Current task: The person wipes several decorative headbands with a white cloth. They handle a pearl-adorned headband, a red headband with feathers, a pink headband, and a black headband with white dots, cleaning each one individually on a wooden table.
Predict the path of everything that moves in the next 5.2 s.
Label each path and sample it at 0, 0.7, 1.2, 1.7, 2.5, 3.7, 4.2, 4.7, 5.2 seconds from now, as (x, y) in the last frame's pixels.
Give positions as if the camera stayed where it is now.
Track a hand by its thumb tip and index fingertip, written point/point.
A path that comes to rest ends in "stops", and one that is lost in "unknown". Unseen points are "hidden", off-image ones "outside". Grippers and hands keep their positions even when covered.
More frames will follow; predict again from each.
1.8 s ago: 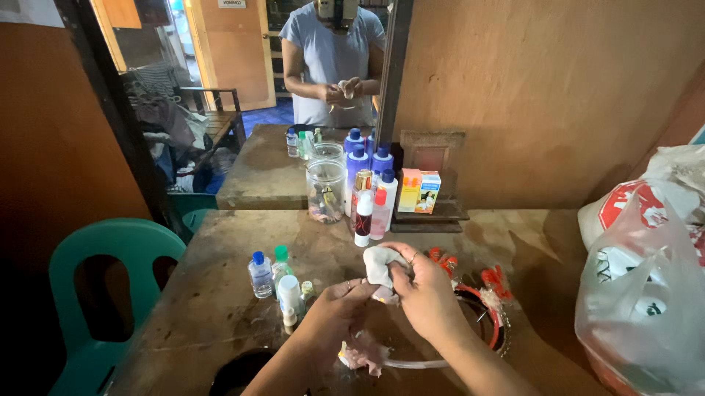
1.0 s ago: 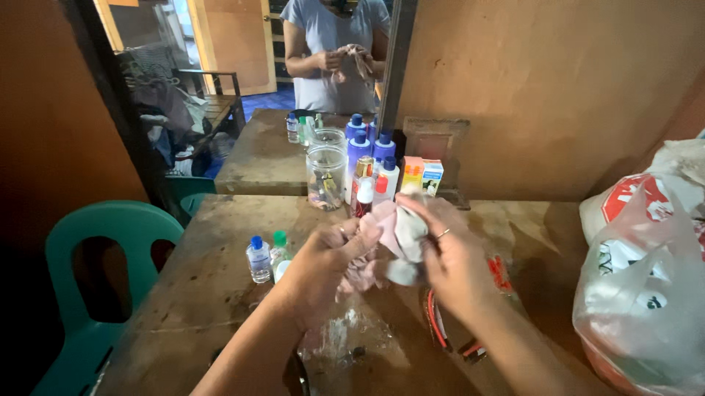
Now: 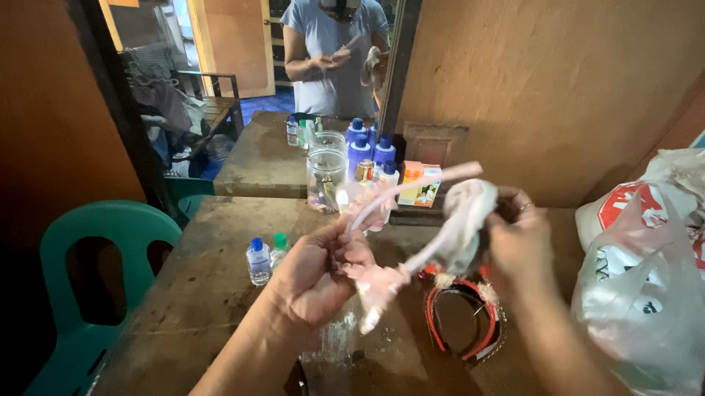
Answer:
white cloth: (465, 223) (417, 230) (445, 215) (463, 208) (475, 194) (464, 190) (472, 233) (424, 238) (464, 257)
pink ruffled cat-ear headband: (363, 247) (389, 277) (398, 290) (398, 290) (390, 281) (388, 278) (383, 268) (374, 310) (397, 295)
left hand: (341, 215)/(351, 226) (371, 225)/(375, 227) (398, 243)/(405, 243) (406, 245)/(407, 263) (397, 230)/(392, 258) (395, 238)/(402, 226) (375, 235)/(386, 240) (399, 266)/(395, 280) (413, 266)/(412, 276)
right hand: (480, 204)/(485, 191) (442, 215)/(438, 202) (462, 202)/(448, 182) (479, 185)/(481, 163) (485, 184)/(475, 164) (476, 205)/(464, 174) (485, 235)/(462, 227) (419, 242)/(414, 213) (447, 226)/(444, 218)

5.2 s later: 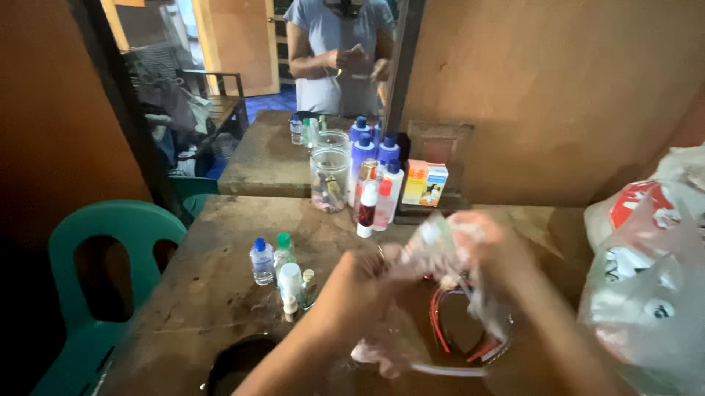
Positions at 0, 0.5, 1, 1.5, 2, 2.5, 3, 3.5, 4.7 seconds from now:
white cloth: (468, 259) (489, 266) (497, 236) (415, 231) (432, 221) (490, 219) (474, 195) (421, 207) (502, 204)
pink ruffled cat-ear headband: (399, 299) (393, 268) (406, 253) (392, 196) (399, 225) (373, 208) (393, 224) (390, 231) (385, 231)
left hand: (415, 270)/(414, 280) (384, 238)/(397, 250) (408, 271)/(417, 253) (406, 263)/(417, 233) (406, 263)/(414, 247) (344, 197)/(364, 206) (398, 237)/(404, 228) (403, 238)/(404, 229) (370, 222)/(376, 232)
right hand: (451, 228)/(448, 219) (452, 253)/(443, 238) (489, 195)/(484, 178) (401, 231)/(394, 213) (425, 214)/(423, 199) (484, 176)/(488, 162) (457, 196)/(463, 176) (446, 211)/(430, 194) (495, 167)/(506, 143)

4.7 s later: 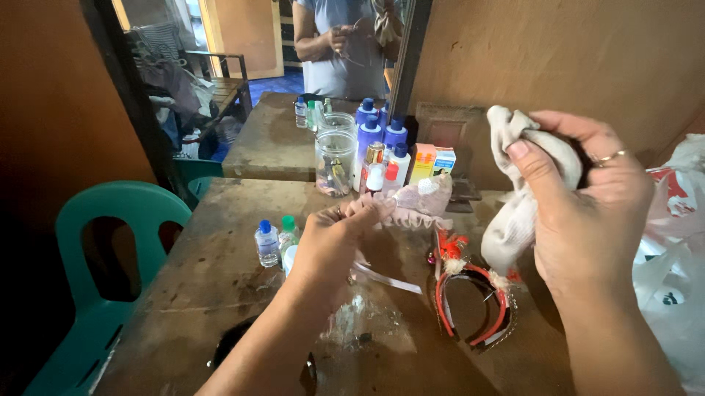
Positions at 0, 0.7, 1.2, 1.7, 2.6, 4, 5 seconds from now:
white cloth: (522, 187) (474, 189) (464, 167) (498, 233) (481, 171) (406, 214) (398, 292)
pink ruffled cat-ear headband: (394, 215) (395, 214) (392, 210) (399, 220) (413, 213) (386, 194) (387, 181)
left hand: (379, 205)/(385, 215) (406, 220)/(416, 211) (399, 223)/(399, 225) (418, 234)/(422, 224) (410, 220)/(410, 220) (394, 214)/(395, 203) (365, 195)/(372, 185)
right hand: (516, 147)/(529, 121) (453, 187)/(453, 162) (465, 177)/(464, 157) (477, 201)/(478, 178) (472, 173)/(466, 156) (416, 235)/(408, 217) (408, 261)/(390, 240)

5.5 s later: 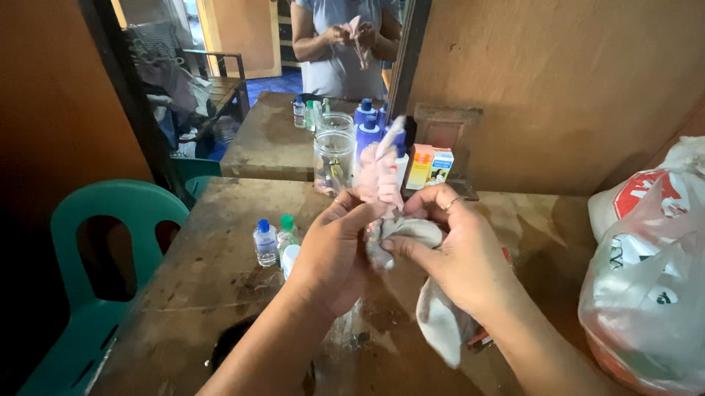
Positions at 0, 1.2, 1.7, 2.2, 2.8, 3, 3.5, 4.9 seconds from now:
white cloth: (427, 270) (492, 182) (462, 229) (417, 218) (474, 196) (404, 217) (501, 229) (515, 207)
pink ruffled cat-ear headband: (380, 185) (422, 220) (447, 232) (431, 222) (416, 212) (422, 220) (437, 240) (417, 223)
left hand: (376, 202)/(381, 192) (416, 227)/(428, 208) (441, 255)/(451, 238) (429, 264)/(445, 248) (427, 240)/(425, 247) (428, 260)/(438, 253) (423, 232)/(434, 246) (373, 206)/(391, 211)
right hand: (391, 243)/(404, 216) (478, 154)/(491, 133) (461, 189)/(458, 178) (413, 213)/(400, 195) (489, 179)/(491, 149) (415, 215)/(399, 200) (521, 173)/(517, 159) (535, 154)/(538, 137)

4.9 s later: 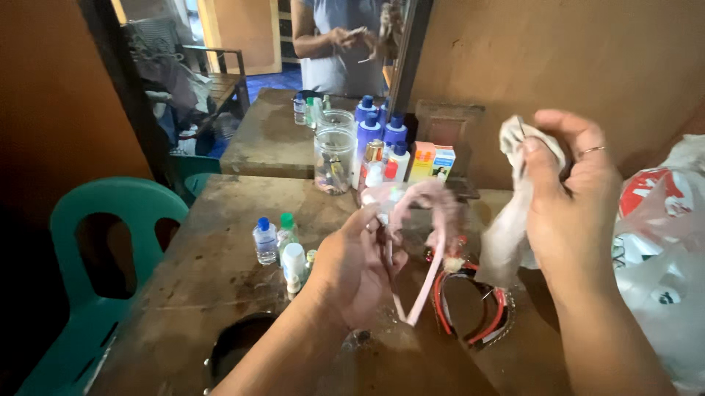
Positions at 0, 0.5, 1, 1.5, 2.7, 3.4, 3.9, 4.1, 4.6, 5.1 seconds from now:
white cloth: (515, 204) (436, 260) (421, 233) (518, 236) (517, 355) (548, 285) (517, 259) (500, 256) (399, 227) (424, 245)
pink ruffled cat-ear headband: (416, 220) (407, 266) (371, 209) (306, 158) (478, 254) (523, 290) stops
black headband with white dots: (245, 341) (245, 341) (245, 341) (245, 341) (245, 341) (262, 351) (336, 302) (358, 265) (403, 290) (388, 285)
left hand: (373, 203)/(390, 209) (398, 209)/(406, 214) (381, 214)/(390, 201) (289, 146)/(293, 144) (353, 260)/(359, 265) (238, 341)/(231, 332) (313, 301)/(319, 267) (361, 274)/(364, 259) (426, 277)/(422, 267) (413, 260)/(415, 232)
right hand: (535, 151)/(539, 133) (409, 210)/(411, 198) (420, 234)/(418, 223) (530, 201)/(531, 187) (494, 295)/(500, 305) (543, 258)/(556, 239) (531, 229)/(541, 212) (525, 212)/(532, 193) (412, 240)/(407, 224) (440, 222)/(429, 208)

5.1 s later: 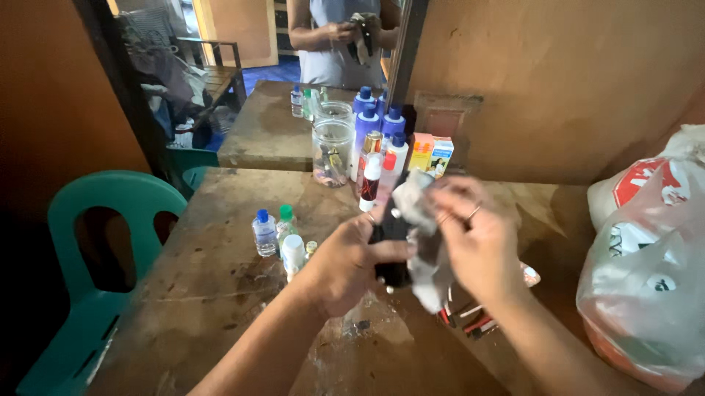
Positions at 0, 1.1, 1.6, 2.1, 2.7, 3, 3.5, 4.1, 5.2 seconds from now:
white cloth: (423, 233) (400, 240) (467, 192) (408, 202) (441, 245) (405, 210) (408, 223) (439, 224) (436, 239)
black headband with white dots: (392, 240) (384, 219) (414, 232) (400, 234) (420, 232) (394, 244) (399, 248) (430, 251) (432, 267)
left hand: (412, 247)/(414, 220) (395, 241)/(400, 225) (404, 226)/(415, 228) (415, 241)/(417, 235) (425, 254)/(426, 246) (423, 248)/(410, 258) (430, 258)/(427, 258) (438, 276)/(444, 261) (455, 297)/(426, 300)
right hand: (439, 210)/(427, 196) (407, 231)/(399, 215) (461, 168)/(474, 146) (415, 206)/(410, 194) (435, 196)/(430, 192) (415, 227)/(407, 217) (423, 234)/(414, 224) (444, 198)/(434, 201) (435, 222)/(432, 225)

